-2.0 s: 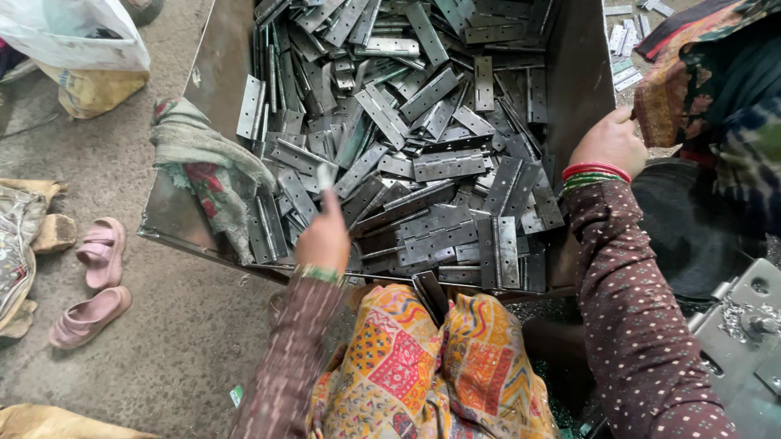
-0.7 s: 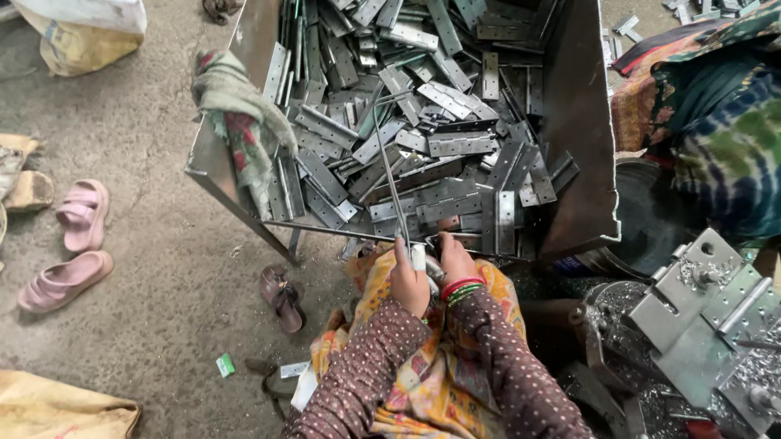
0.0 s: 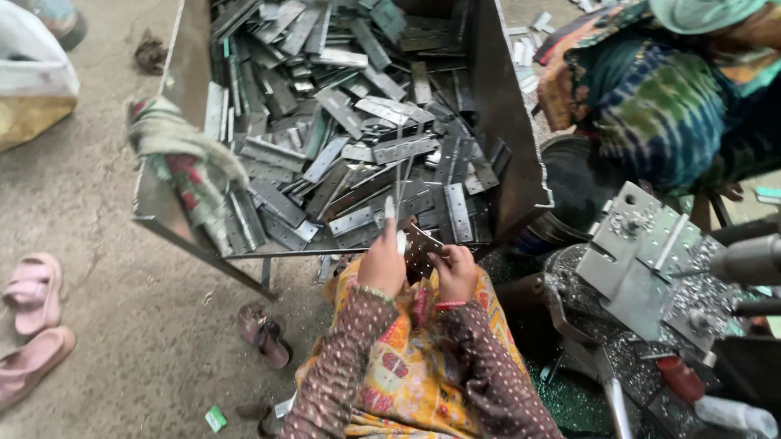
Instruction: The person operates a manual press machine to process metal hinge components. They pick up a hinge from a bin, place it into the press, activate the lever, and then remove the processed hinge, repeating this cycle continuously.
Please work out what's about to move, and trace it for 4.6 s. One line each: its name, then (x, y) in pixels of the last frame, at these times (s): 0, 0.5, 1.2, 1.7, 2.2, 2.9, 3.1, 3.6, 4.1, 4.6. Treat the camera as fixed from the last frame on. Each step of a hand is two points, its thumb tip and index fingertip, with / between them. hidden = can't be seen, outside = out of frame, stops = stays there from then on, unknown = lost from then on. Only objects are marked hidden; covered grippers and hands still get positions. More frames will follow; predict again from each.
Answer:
thin metal rod with loop end: (398, 193) (515, 76) hidden hidden (526, 86) stops
steel hinge: (666, 244) (666, 244) (666, 244) (666, 244) (666, 244) (680, 218) hidden hidden hidden hidden
steel hinge: (421, 252) (465, 270) (519, 344) (638, 356) (653, 298) (652, 269) (651, 276) (661, 243) (670, 240) (640, 322)
bent metal press lever: (614, 402) (614, 402) (614, 402) (606, 380) (573, 376) (541, 383) (551, 381) (557, 373) (543, 375) (567, 380)
left hand: (399, 245)/(390, 214) (519, 87)/(488, 56) (490, 355)/(485, 321) (581, 360)/(612, 347) (630, 328)/(635, 304) (624, 300)/(626, 279) (623, 300)/(629, 283) (634, 274)/(633, 268) (636, 266)/(635, 262) (616, 345)/(626, 326)
right hand: (431, 257)/(442, 253) (472, 273)/(481, 273) (543, 356)/(552, 348) (632, 412)/(655, 393) (576, 412)/(602, 416) (552, 405)/(570, 410) (543, 409)/(565, 414) (544, 408)/(564, 414) (546, 400)/(562, 406) (571, 409)/(593, 417)

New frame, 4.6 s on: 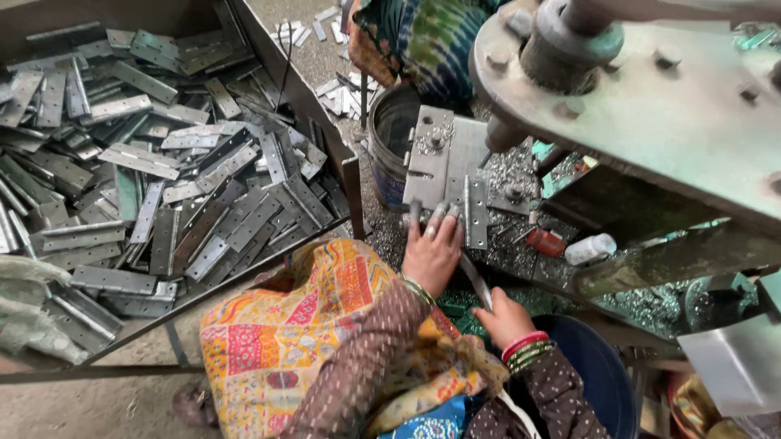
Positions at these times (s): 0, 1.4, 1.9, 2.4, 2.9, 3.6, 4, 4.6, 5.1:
steel hinge: (466, 211) (470, 166) (465, 166) (469, 144) stops
steel hinge: (301, 205) (301, 205) (301, 205) (301, 205) (301, 205) (301, 205) (280, 205) (369, 187) (466, 190)
bent metal press lever: (478, 285) (477, 285) (465, 296) (465, 290) (473, 283) (460, 297) (475, 291) (473, 284) (474, 281)
left hand: (458, 239)/(458, 219) (464, 193)/(461, 181) (458, 204)/(455, 194) (462, 195)/(459, 186) (455, 198)/(457, 187) (460, 183)/(458, 175) (314, 198)/(276, 192) (367, 190)/(349, 161) (471, 209)/(460, 192)
right hand: (476, 307)/(495, 303) (471, 318)/(485, 315) (467, 315)/(482, 311) (465, 315)/(480, 309) (464, 321)/(479, 318) (462, 317)/(477, 307) (473, 318)/(492, 319) (470, 317)/(488, 294) (468, 319)/(489, 301)

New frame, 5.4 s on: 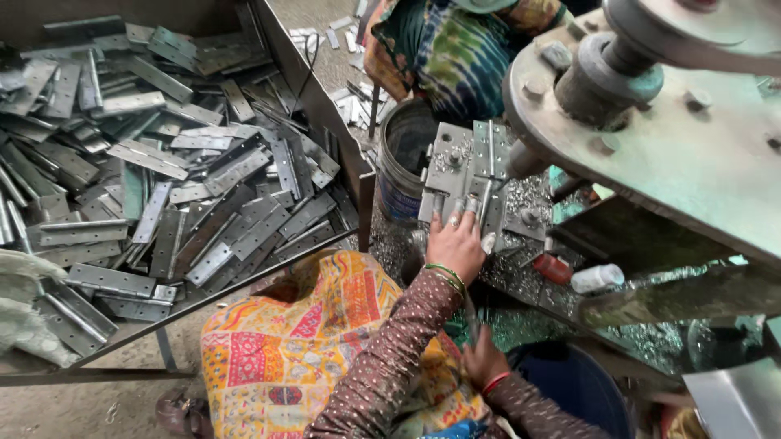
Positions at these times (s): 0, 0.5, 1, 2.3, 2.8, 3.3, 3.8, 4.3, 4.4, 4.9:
steel hinge: (483, 205) (478, 190) (480, 185) (486, 157) (480, 213) (475, 201) (481, 205) (480, 187) (483, 189) (485, 170)
bent metal press lever: (472, 321) (477, 305) (478, 301) (473, 308) (481, 305) (483, 304) (472, 311) stops
left hand: (478, 234)/(472, 215) (471, 226)/(467, 214) (473, 219)/(470, 207) (476, 189)/(475, 180) (474, 249)/(473, 230) (496, 218)/(496, 200) (473, 233)/(470, 208) (473, 216)/(469, 203) (472, 220)/(468, 205) (471, 202)/(471, 190)

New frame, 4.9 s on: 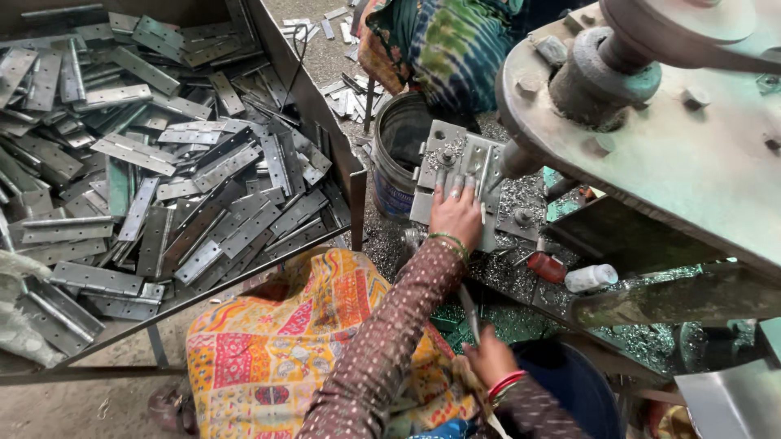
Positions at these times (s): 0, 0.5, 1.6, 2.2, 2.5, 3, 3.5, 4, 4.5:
steel hinge: (484, 171) (482, 164) (482, 164) (484, 138) hidden hidden hidden hidden hidden
steel hinge: (246, 224) (246, 224) (472, 226) (474, 193) (478, 187) (481, 169) (479, 182) (496, 205) (467, 224)
left hand: (470, 203)/(471, 191) (431, 205)/(422, 190) (487, 250)/(462, 219) (472, 225)/(463, 208) (470, 220)/(465, 207) (467, 204)/(466, 197) (468, 226)/(470, 211) (505, 216)/(495, 210) (474, 251)/(451, 224)
right hand: (462, 341)/(481, 331) (469, 341)/(487, 332) (473, 333)/(496, 321) (461, 342)/(480, 331) (463, 336)/(480, 323) (461, 342)/(479, 332) (469, 337)/(490, 329) stops

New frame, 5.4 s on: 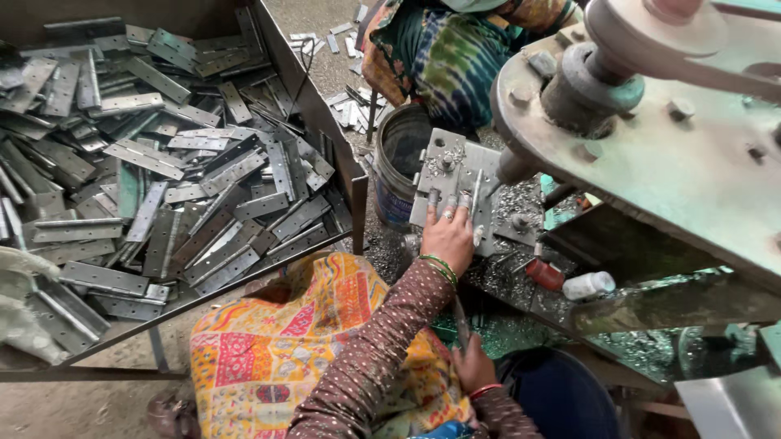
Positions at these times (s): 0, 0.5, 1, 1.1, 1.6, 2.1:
steel hinge: (476, 198) (479, 180) (478, 173) stops
steel hinge: (223, 261) (223, 261) (223, 261) (223, 261) (215, 266) (352, 207)
bent metal press lever: (461, 323) (465, 317) (480, 318) (483, 314) (478, 314) (475, 314)
left hand: (465, 225)/(463, 215) (466, 213)/(469, 197) (441, 216)/(443, 204) (374, 218)/(365, 200) (246, 252)/(233, 234) (356, 229)/(358, 220)
right hand: (460, 340)/(477, 329) (459, 344)/(479, 329) (465, 344)/(484, 341) (473, 346)/(492, 344) (471, 345)/(490, 342) (466, 344)/(488, 338)

